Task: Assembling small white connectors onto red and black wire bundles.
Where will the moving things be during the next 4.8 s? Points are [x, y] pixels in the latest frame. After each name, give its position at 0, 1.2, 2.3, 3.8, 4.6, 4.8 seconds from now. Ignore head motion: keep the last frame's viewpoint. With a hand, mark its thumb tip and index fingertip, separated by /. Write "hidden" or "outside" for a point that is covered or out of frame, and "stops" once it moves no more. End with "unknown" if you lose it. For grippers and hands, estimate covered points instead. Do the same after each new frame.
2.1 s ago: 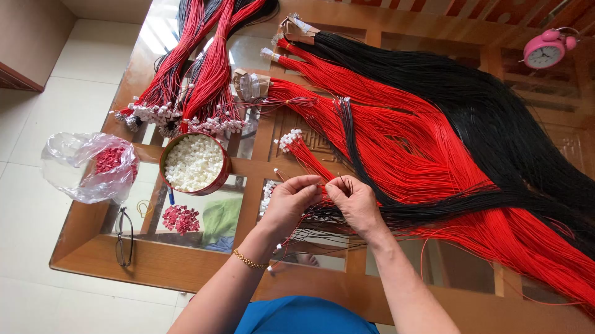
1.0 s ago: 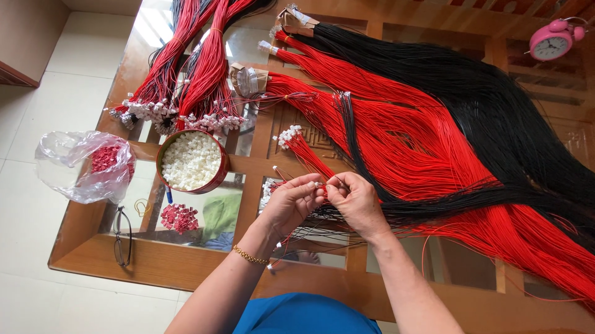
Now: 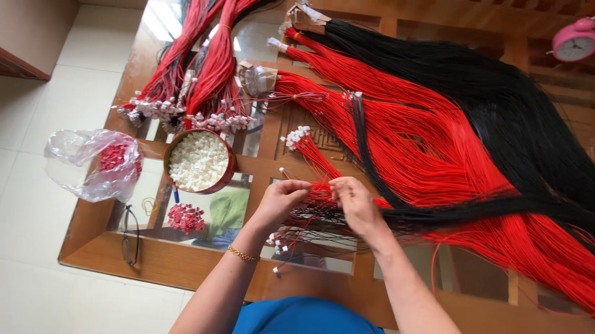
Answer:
left hand: [305, 192]/[308, 185] [303, 160]/[307, 155] [318, 188]/[323, 182] [293, 154]/[295, 149] [319, 187]/[324, 178] [318, 187]/[323, 177]
right hand: [337, 184]/[328, 186] [340, 177]/[335, 177] [333, 197]/[334, 199] [342, 178]/[341, 177] [331, 190]/[333, 197] [333, 191]/[336, 198]

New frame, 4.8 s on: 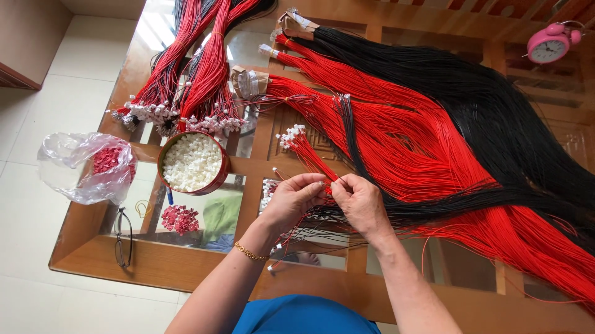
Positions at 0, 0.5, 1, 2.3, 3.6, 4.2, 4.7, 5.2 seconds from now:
left hand: [318, 184]/[322, 175] [319, 187]/[324, 178] [320, 189]/[324, 183] [301, 166]/[306, 161] [312, 183]/[318, 182] [313, 184]/[318, 182] [312, 187]/[317, 185] [255, 213]/[258, 208]
right hand: [332, 188]/[335, 195] [332, 189]/[336, 194] [327, 191]/[329, 196] [328, 185]/[326, 183] [326, 195]/[329, 196] [324, 194]/[326, 194] [319, 194]/[321, 193] [356, 160]/[355, 157]

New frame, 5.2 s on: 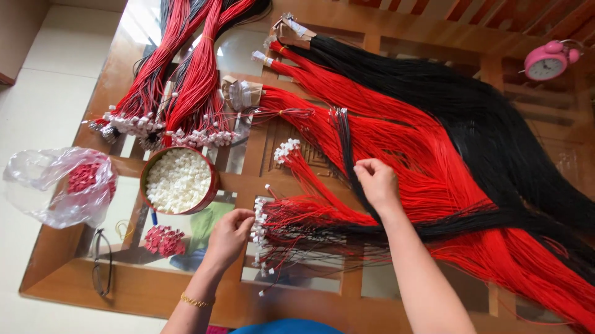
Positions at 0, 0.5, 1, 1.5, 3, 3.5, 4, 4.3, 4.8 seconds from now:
small bundle of black wires with metal terminals: [347, 151] [340, 149] [348, 154] [352, 148] [345, 173] [324, 216] [319, 218] [321, 218] [324, 218]
left hand: [252, 222]/[255, 217] [260, 185]/[264, 177] [278, 187]/[282, 180] [313, 170]/[312, 159] [352, 147]/[346, 145] [317, 181]/[331, 191] [226, 167]/[270, 138] [327, 206]/[340, 194] [312, 214]/[309, 208]
right hand: [358, 170]/[357, 166] [337, 133]/[347, 136] [358, 130]/[363, 127] [361, 130]/[367, 126] [364, 208]/[358, 205] [311, 223]/[310, 207] [316, 221]/[319, 235] [307, 229]/[314, 243] [316, 213]/[318, 222]

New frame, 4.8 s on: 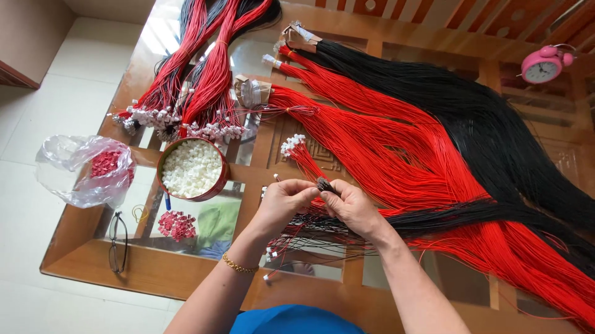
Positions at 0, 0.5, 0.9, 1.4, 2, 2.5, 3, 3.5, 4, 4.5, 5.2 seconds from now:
small bundle of black wires with metal terminals: [328, 188] [341, 190] [354, 185] [406, 174] [383, 168] [345, 180] [337, 179] [341, 179] [341, 181] [338, 182] [334, 183]
small bundle of red wires with white connectors: [305, 160] [305, 160] [305, 160] [305, 160] [305, 177] [304, 165] [301, 167] [302, 167] [303, 168] stops
loose bundle of paired red and black wires with white connectors: [400, 224] [400, 224] [400, 224] [364, 218] [339, 224] stops
left hand: [317, 190]/[315, 187] [322, 197]/[323, 194] [289, 161]/[290, 156] [312, 255]/[315, 208] [290, 173]/[291, 158] [287, 180]/[283, 170] [287, 172]/[286, 170] [286, 172]/[289, 165] [292, 169]/[294, 168] [298, 160]/[294, 162] [293, 176]/[288, 170]
right hand: [321, 190]/[323, 199] [322, 198]/[324, 198] [339, 188]/[339, 186] [394, 170]/[393, 169] [370, 162]/[367, 165] [331, 179]/[331, 183] [322, 180]/[323, 185] [326, 180]/[326, 183] [326, 183]/[326, 187] [324, 184]/[324, 187] [321, 185]/[320, 189]

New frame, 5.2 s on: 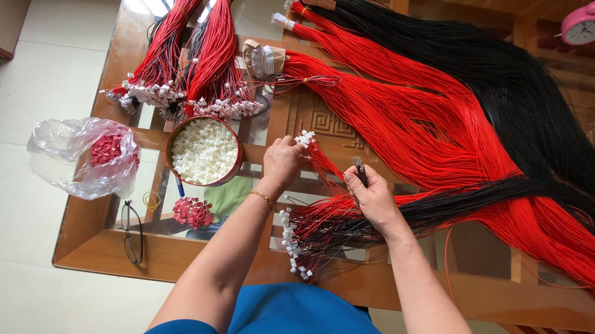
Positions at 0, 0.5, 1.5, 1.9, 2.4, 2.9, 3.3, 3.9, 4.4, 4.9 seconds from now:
small bundle of black wires with metal terminals: [361, 173] [353, 174] [348, 176] [343, 178] [346, 178] [343, 177] [340, 177] [368, 173] [363, 168] [351, 168]
left hand: [309, 160]/[304, 153] [323, 173]/[323, 169] [320, 174]/[325, 175] [325, 173]/[327, 176] [320, 173]/[325, 176] [321, 175]/[325, 177] [323, 174]/[326, 178] [309, 180]/[308, 180] [299, 162]/[299, 157] [321, 172]/[324, 164]
right hand: [346, 174]/[345, 178] [335, 179]/[336, 179] [334, 182]/[337, 185] [335, 183]/[339, 186] [335, 182]/[336, 186] [333, 182]/[336, 186] [330, 182]/[335, 185] [352, 166]/[342, 175] [348, 165]/[348, 169] [334, 176]/[337, 172]

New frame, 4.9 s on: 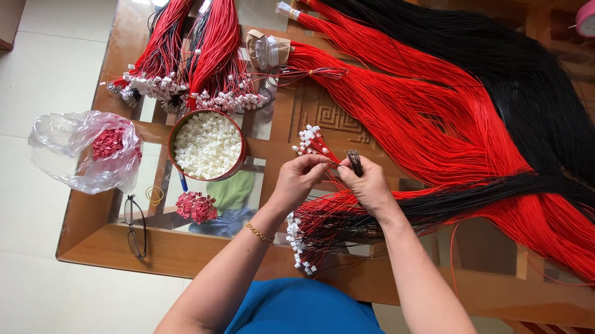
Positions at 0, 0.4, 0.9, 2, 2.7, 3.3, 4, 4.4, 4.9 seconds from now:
small bundle of black wires with metal terminals: [355, 163] [352, 165] [352, 162] [342, 164] [363, 161] [353, 166] stops
left hand: [325, 166]/[328, 159] [329, 167]/[332, 161] [323, 157]/[328, 156] [325, 161]/[328, 161] [297, 175]/[291, 155] [299, 162]/[297, 162] [322, 166]/[323, 163] [323, 168]/[326, 161] [323, 168]/[324, 156]
right hand: [338, 171]/[341, 167] [336, 172]/[339, 168] [337, 166]/[339, 166] [330, 166]/[333, 170] [343, 162]/[346, 160] [333, 170]/[337, 166] [334, 165]/[334, 167] [325, 175]/[328, 171] [333, 174]/[335, 173]

